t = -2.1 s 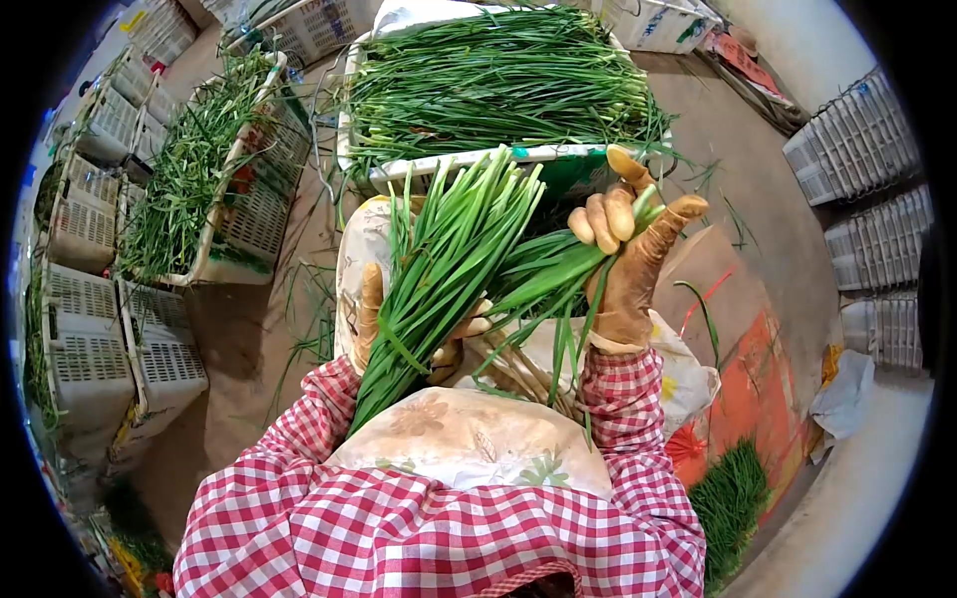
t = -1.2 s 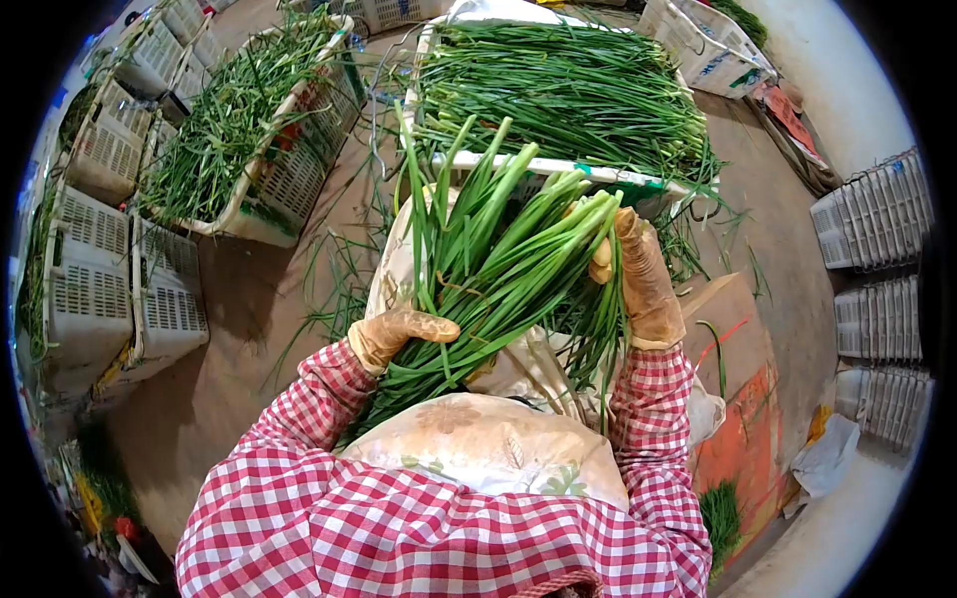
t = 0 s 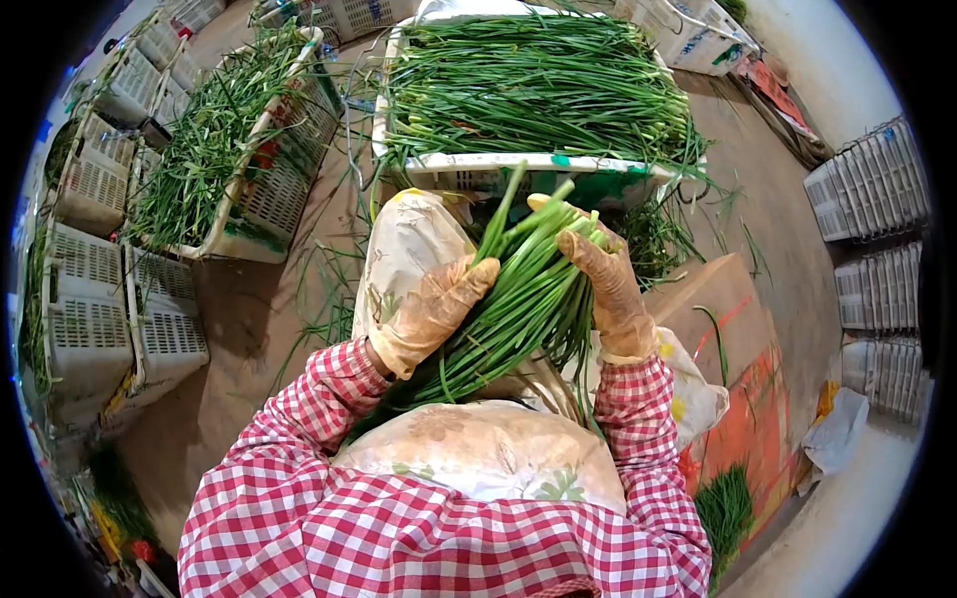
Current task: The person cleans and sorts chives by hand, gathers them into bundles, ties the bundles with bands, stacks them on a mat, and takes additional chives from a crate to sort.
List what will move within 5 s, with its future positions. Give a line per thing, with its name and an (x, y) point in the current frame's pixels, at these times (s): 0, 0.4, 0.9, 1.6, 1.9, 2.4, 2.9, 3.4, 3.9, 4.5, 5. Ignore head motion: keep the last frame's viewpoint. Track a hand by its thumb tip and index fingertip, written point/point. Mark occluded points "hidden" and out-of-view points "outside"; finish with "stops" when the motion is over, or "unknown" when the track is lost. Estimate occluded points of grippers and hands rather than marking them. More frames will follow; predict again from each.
bunch of green chives: (516, 302) (511, 320) (517, 330) (731, 270) (699, 278) (649, 282) (678, 278) (691, 260) (686, 252) (759, 243) (792, 217)
left hand: (492, 259)/(511, 273) (489, 279)/(506, 280) (522, 266)/(534, 253) (523, 363)/(535, 348) (355, 247)/(361, 235) (479, 211)/(489, 200) (513, 262)/(532, 254) (671, 272)/(671, 202) (588, 400)/(596, 355) (459, 300)/(463, 294) (526, 202)/(556, 195)
right hand: (567, 239)/(547, 199) (573, 237)/(563, 194) (635, 259)/(624, 237) (890, 240)/(881, 203) (891, 267)/(887, 234) (826, 252)/(822, 223) (853, 224)/(843, 197) (830, 221)/(816, 194) (849, 253)/(844, 236) (901, 249)/(898, 227) (857, 156)/(866, 145)

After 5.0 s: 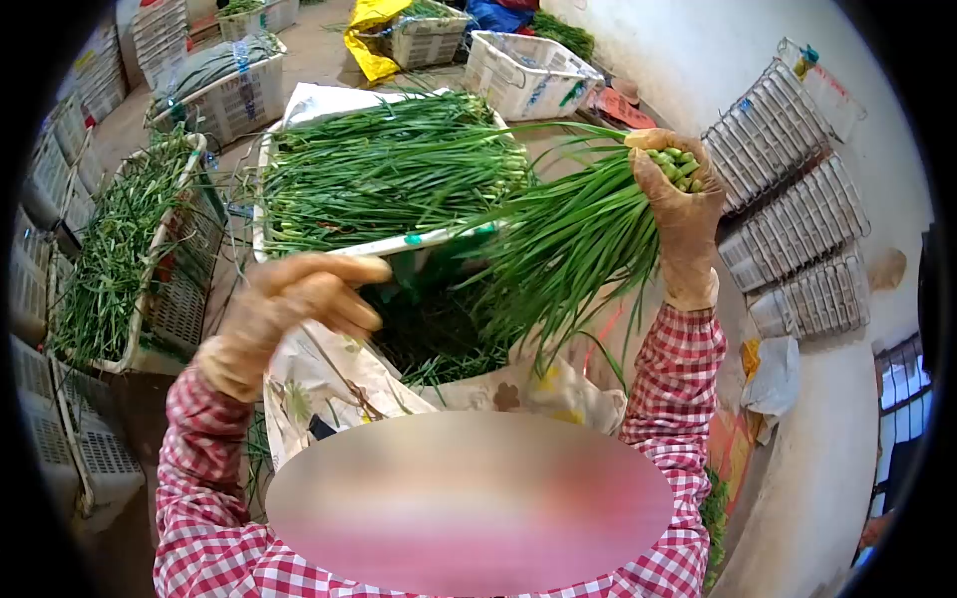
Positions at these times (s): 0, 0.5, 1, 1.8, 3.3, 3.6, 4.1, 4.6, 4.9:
bunch of green chives: (586, 227) (450, 57) (350, 229) (359, 231) (376, 221) (439, 219) (444, 240) (415, 287) (401, 283)
left hand: (341, 287)/(375, 276) (296, 263)/(394, 274) (312, 294)/(374, 295) (341, 269)/(384, 263) (395, 295)/(396, 295) (412, 320)/(394, 280) (397, 295)/(394, 297) (398, 316)/(409, 307) (371, 310)/(395, 301)
right hand: (638, 150)/(648, 136) (353, 159)/(343, 136) (355, 325)/(355, 312) (410, 319)/(400, 274) (379, 282)/(385, 269) (398, 283)/(383, 275) (444, 288)/(411, 291) (426, 357)/(412, 353) (444, 325)/(431, 340)

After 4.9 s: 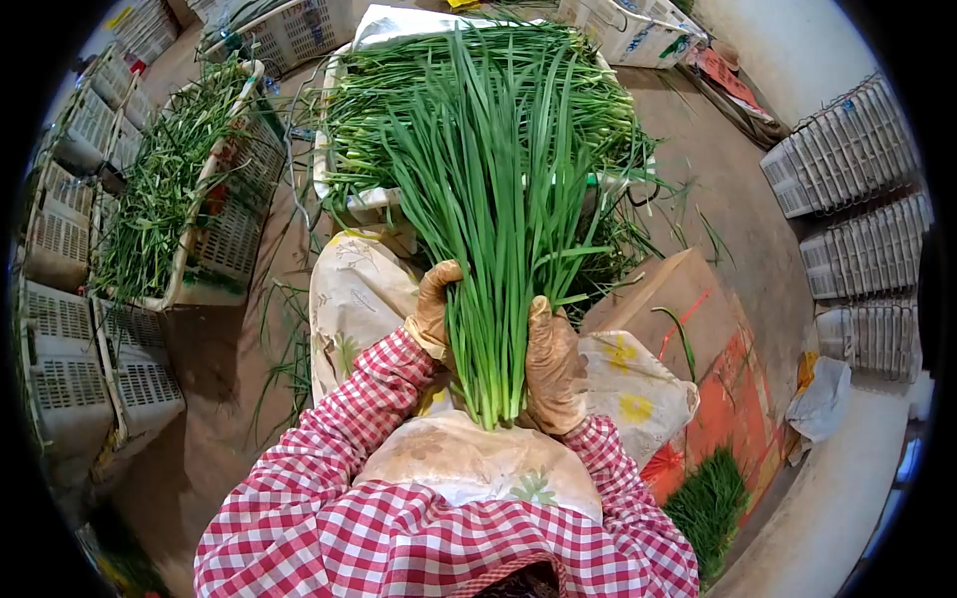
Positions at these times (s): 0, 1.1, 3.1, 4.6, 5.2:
bunch of green chives: (490, 239) (467, 250) (549, 331) (540, 326) (531, 325)
left hand: (450, 267)/(481, 259) (429, 262)/(474, 253) (458, 257)/(538, 249) (501, 201)/(550, 208) (512, 195)/(540, 187)
right hand: (539, 301)/(518, 311) (469, 346)/(476, 319) (579, 403)/(574, 355) (520, 204)/(528, 145) (572, 237)/(580, 159)

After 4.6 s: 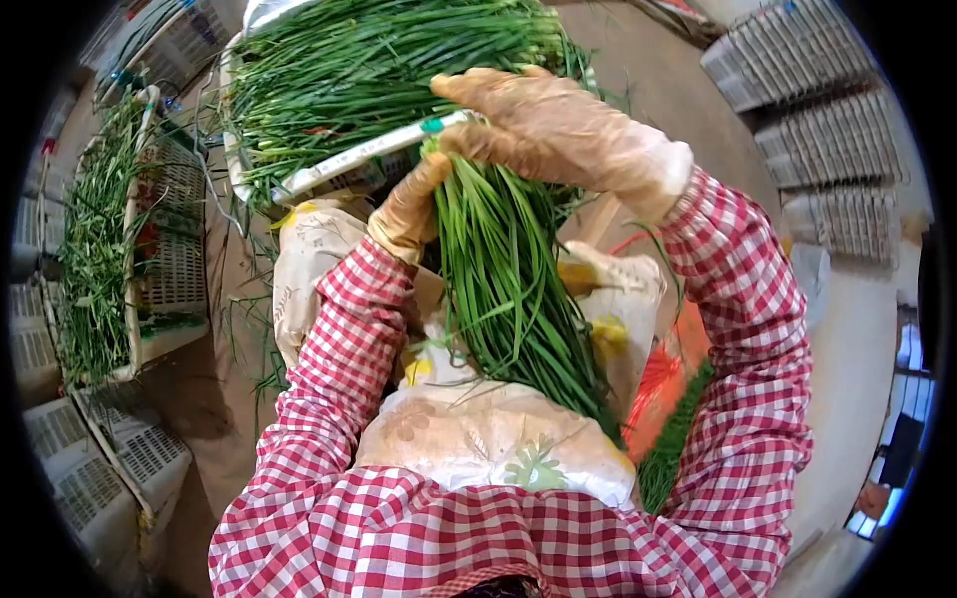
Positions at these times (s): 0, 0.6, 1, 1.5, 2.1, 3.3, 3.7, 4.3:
bunch of green chives: (508, 277) (498, 278) (414, 180) (692, 187) (555, 139) (360, 163) (339, 227) (351, 224)
left hand: (431, 150)/(489, 143) (442, 140)/(473, 123) (263, 33)/(291, 7) (824, 125)/(796, 29) (663, 286)/(665, 281) (500, 296)/(493, 290) (515, 283)/(543, 277) (528, 266)/(549, 249)
right hand: (453, 148)/(448, 80) (523, 173)/(513, 82) (523, 307)/(552, 276) (625, 237)/(703, 92) (584, 245)/(562, 199) (487, 261)/(543, 139) (425, 264)/(441, 158) (422, 225)/(367, 227)

